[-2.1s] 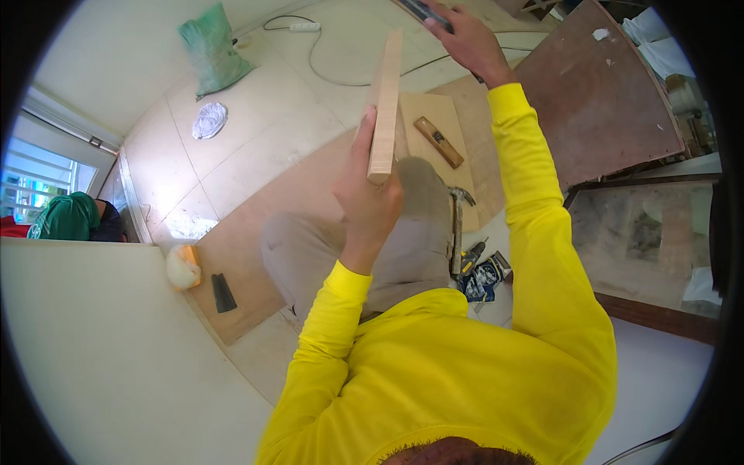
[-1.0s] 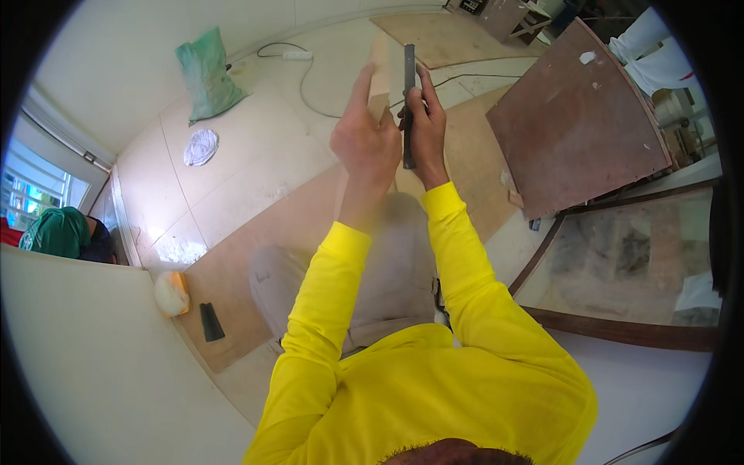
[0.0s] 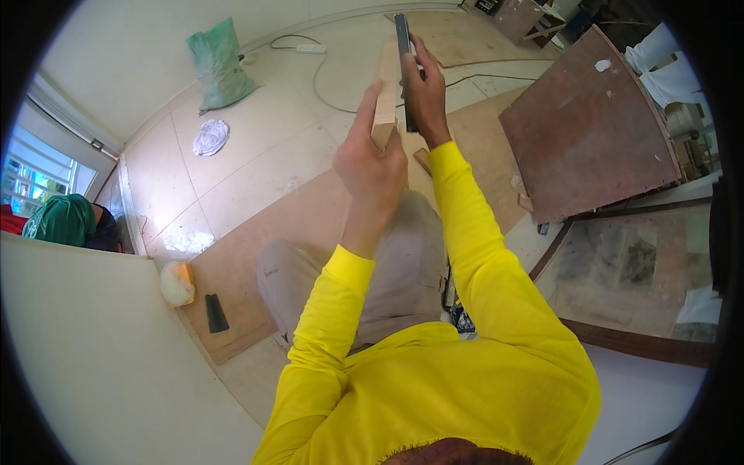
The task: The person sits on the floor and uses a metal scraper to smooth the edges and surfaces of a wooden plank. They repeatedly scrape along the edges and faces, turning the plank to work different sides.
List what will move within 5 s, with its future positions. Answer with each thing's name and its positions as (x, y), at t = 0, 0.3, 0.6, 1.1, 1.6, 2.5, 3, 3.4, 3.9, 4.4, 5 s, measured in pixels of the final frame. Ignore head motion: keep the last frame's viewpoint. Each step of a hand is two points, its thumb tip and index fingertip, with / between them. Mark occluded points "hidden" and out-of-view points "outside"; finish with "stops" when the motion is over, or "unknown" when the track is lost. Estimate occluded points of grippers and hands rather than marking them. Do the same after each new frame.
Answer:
light wooden plank: (386, 93) (374, 111) (365, 146) (353, 162) (332, 154) (328, 155) (316, 150) (306, 156) (288, 172) (328, 130) (336, 124)
black rectangular scraper block: (408, 73) (409, 79) (424, 59) (405, 164) (372, 199) (376, 199) (383, 195) (365, 157) (326, 173) (292, 155) (303, 164)
left hand: (389, 120)/(376, 80) (377, 141)/(364, 101) (349, 166)/(338, 132) (312, 137)/(318, 115) (331, 74)/(323, 63) (347, 57)/(333, 56) (238, 143)/(235, 134) (232, 157)/(229, 141) (246, 162)/(232, 142) (264, 180)/(243, 146) (267, 179)/(250, 148)
right hand: (405, 57)/(409, 39) (402, 61)/(411, 36) (419, 45)/(431, 25) (411, 147)/(415, 132) (376, 187)/(376, 171) (379, 188)/(380, 172) (383, 182)/(386, 165) (354, 164)/(369, 127) (308, 189)/(321, 145) (274, 174)/(283, 129) (278, 174)/(294, 125)

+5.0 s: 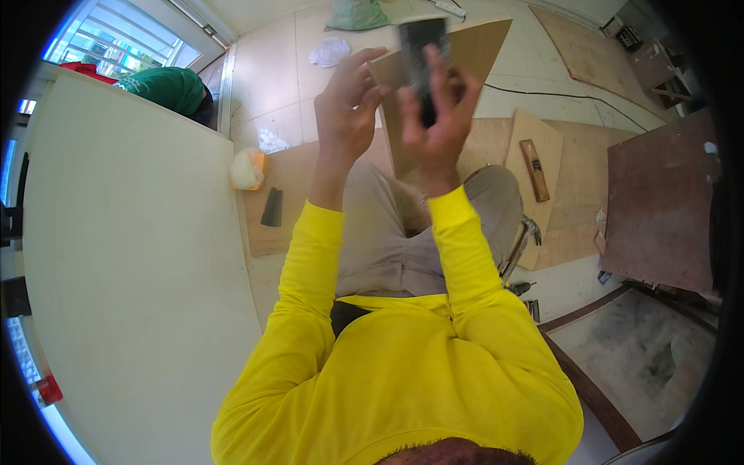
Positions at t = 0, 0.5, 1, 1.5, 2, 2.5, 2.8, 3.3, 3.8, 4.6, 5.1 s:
light wooden plank: (465, 64) (465, 59) (416, 98) (456, 72) (404, 103) (405, 97) (414, 98) (461, 71) (483, 60) (466, 76) (499, 124)
black rectangular scraper block: (427, 79) (412, 68) (450, 53) (402, 90) (430, 53) (438, 64) (453, 53) (403, 84) (435, 58) (408, 89) (582, 162)
left hand: (384, 87)/(377, 53) (380, 86)/(371, 50) (385, 91)/(376, 57) (380, 89)/(371, 54) (378, 89)/(370, 54) (381, 89)/(376, 57) (382, 93)/(378, 59) (383, 90)/(373, 57) (386, 93)/(379, 60) (389, 102)/(376, 67) (476, 143)/(475, 106)
right hand: (399, 81)/(430, 42) (388, 82)/(410, 40) (410, 66)/(442, 28) (393, 88)/(417, 47) (403, 76)/(432, 37) (411, 73)/(445, 35) (413, 68)/(448, 28) (393, 87)/(421, 41) (410, 77)/(437, 35) (391, 117)/(410, 72) (586, 151)/(608, 125)

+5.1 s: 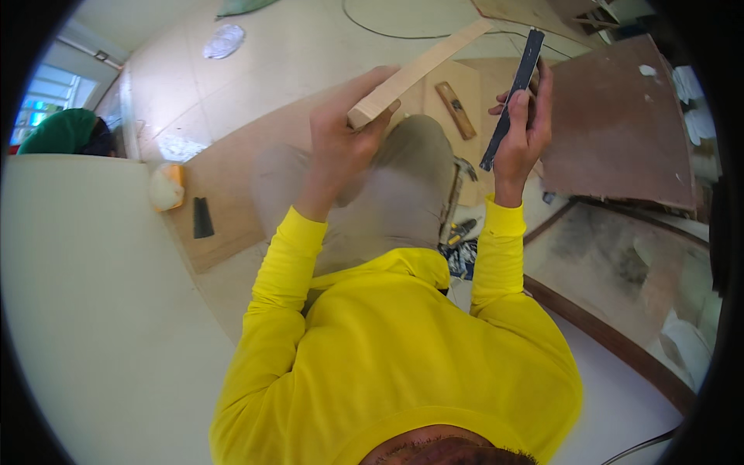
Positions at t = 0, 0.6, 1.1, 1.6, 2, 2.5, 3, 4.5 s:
light wooden plank: (416, 76) (407, 86) (395, 77) (433, 72) (437, 51) (437, 70) (432, 88) (397, 74)
black rectangular scraper block: (513, 99) (528, 159) (523, 142) (477, 73) (452, 127) (442, 150) (523, 49) (468, 99)
left hand: (393, 100)/(387, 62) (473, 44)/(474, 12) (467, 29)/outside (423, 86)/(431, 40) (406, 111)/(415, 62) (413, 134)/(422, 91) (414, 122)/(423, 82) (373, 82)/(376, 60)
right hand: (516, 88)/(537, 59) (539, 149)/(555, 123) (526, 133)/(547, 103) (472, 90)/(479, 42) (448, 157)/(459, 94) (443, 179)/(446, 123) (511, 52)/(520, 18) (467, 83)/(478, 70)

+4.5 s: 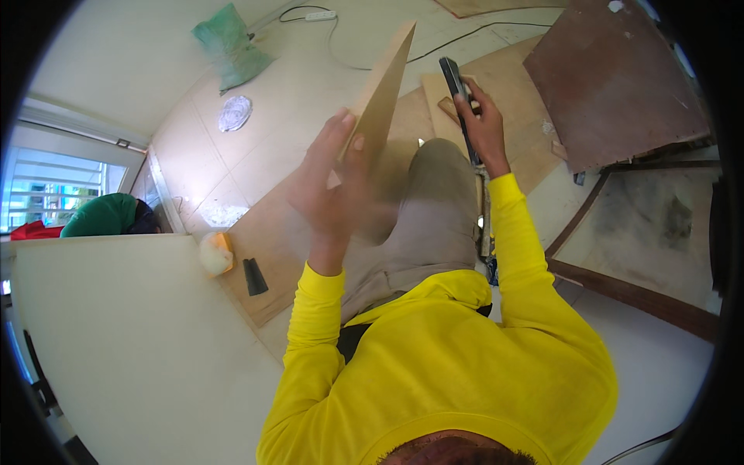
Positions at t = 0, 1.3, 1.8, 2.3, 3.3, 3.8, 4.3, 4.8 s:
light wooden plank: (378, 116) (345, 122) (347, 115) (338, 117) (337, 119) (336, 117) (338, 113) (311, 162)
black rectangular scraper block: (462, 110) (411, 160) stops
left hand: (353, 134)/(347, 115) (391, 25)/(372, 24) (259, 177)/(247, 144) (274, 122)/(269, 104) (344, 34)/(330, 29) (373, 12)/(357, 8) (350, 43)/(347, 10) (281, 99)/(275, 84)
right hand: (454, 96)/(462, 78) (414, 146)/(410, 135) (415, 144)/(411, 133) (414, 143)/(409, 133) (412, 145)/(408, 135) (412, 146)/(408, 136) (411, 145)/(415, 130) (411, 144)/(411, 125)

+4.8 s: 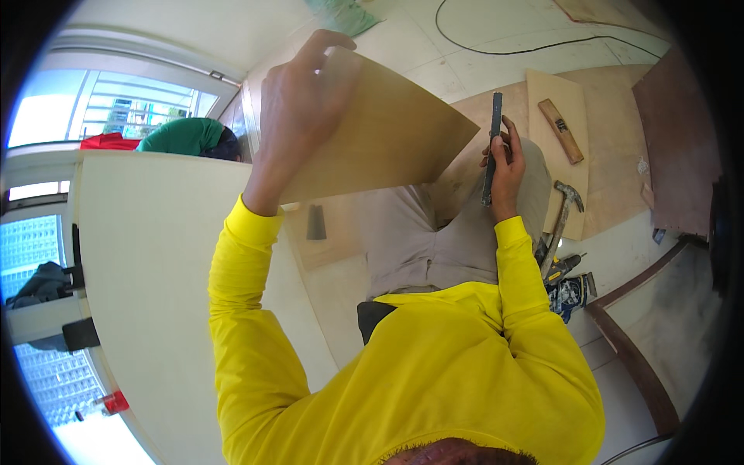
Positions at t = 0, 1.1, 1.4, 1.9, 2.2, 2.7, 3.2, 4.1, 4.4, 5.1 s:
light wooden plank: (378, 130) (329, 201) (332, 194) (333, 197) (330, 201) (333, 198) (333, 201) (339, 190) (335, 200) (348, 181)
black rectangular scraper block: (492, 149) (257, 218) (252, 211) (259, 196) (262, 179) (346, 147) (369, 139) (314, 164) (397, 118) (430, 110)
left hand: (351, 64)/(347, 48) (281, 139)/(291, 126) (276, 149)/(292, 152) (273, 154)/(293, 152) (279, 158)/(296, 159) (272, 171)/(283, 164) (273, 180)/(279, 173) (251, 153)/(262, 169) (245, 170)/(252, 190) (253, 187)/(245, 207)
right hand: (495, 136)/(500, 117) (333, 179)/(333, 129) (345, 141)/(348, 97) (349, 139)/(353, 95) (333, 152)/(333, 107) (368, 120)/(378, 93) (372, 133)/(379, 107) (313, 208)/(307, 159) (389, 114)/(397, 96) (429, 104)/(439, 98)

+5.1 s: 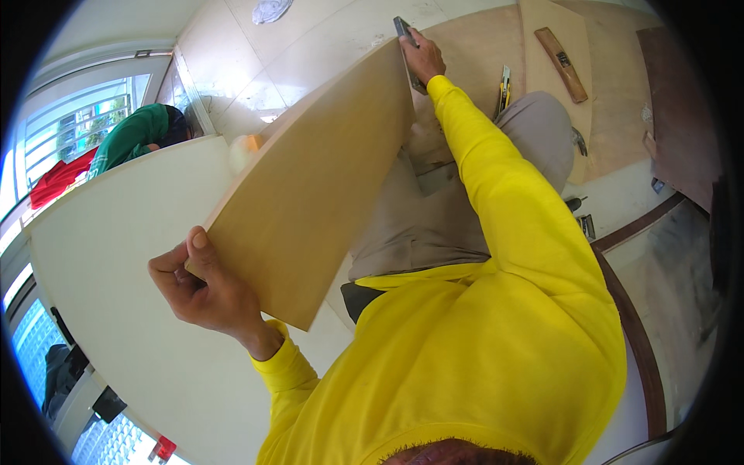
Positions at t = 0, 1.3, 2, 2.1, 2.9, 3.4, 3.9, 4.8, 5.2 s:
light wooden plank: (314, 186) (307, 185) (314, 183) (315, 181) (319, 183) (331, 197) (380, 196) (396, 175) (372, 174)
black rectangular scraper block: (408, 49) (361, 69) (388, 37) (405, 35) (447, 86) stops
left hand: (194, 230)/(196, 253) (217, 238)/(210, 248) (216, 241)/(209, 250) (216, 240)/(208, 249) (217, 237)/(215, 241) (314, 267)/(251, 236) (352, 265)/(293, 257) (376, 243)/(325, 246) (340, 239)/(298, 234)
right hand: (399, 32)/(409, 23) (361, 78)/(367, 52) (383, 43)/(393, 28) (397, 33)/(408, 25) (404, 40)/(394, 33) (368, 160)/(349, 139) (420, 81)/(419, 57) (399, 102)/(400, 62) (399, 88)/(402, 64)

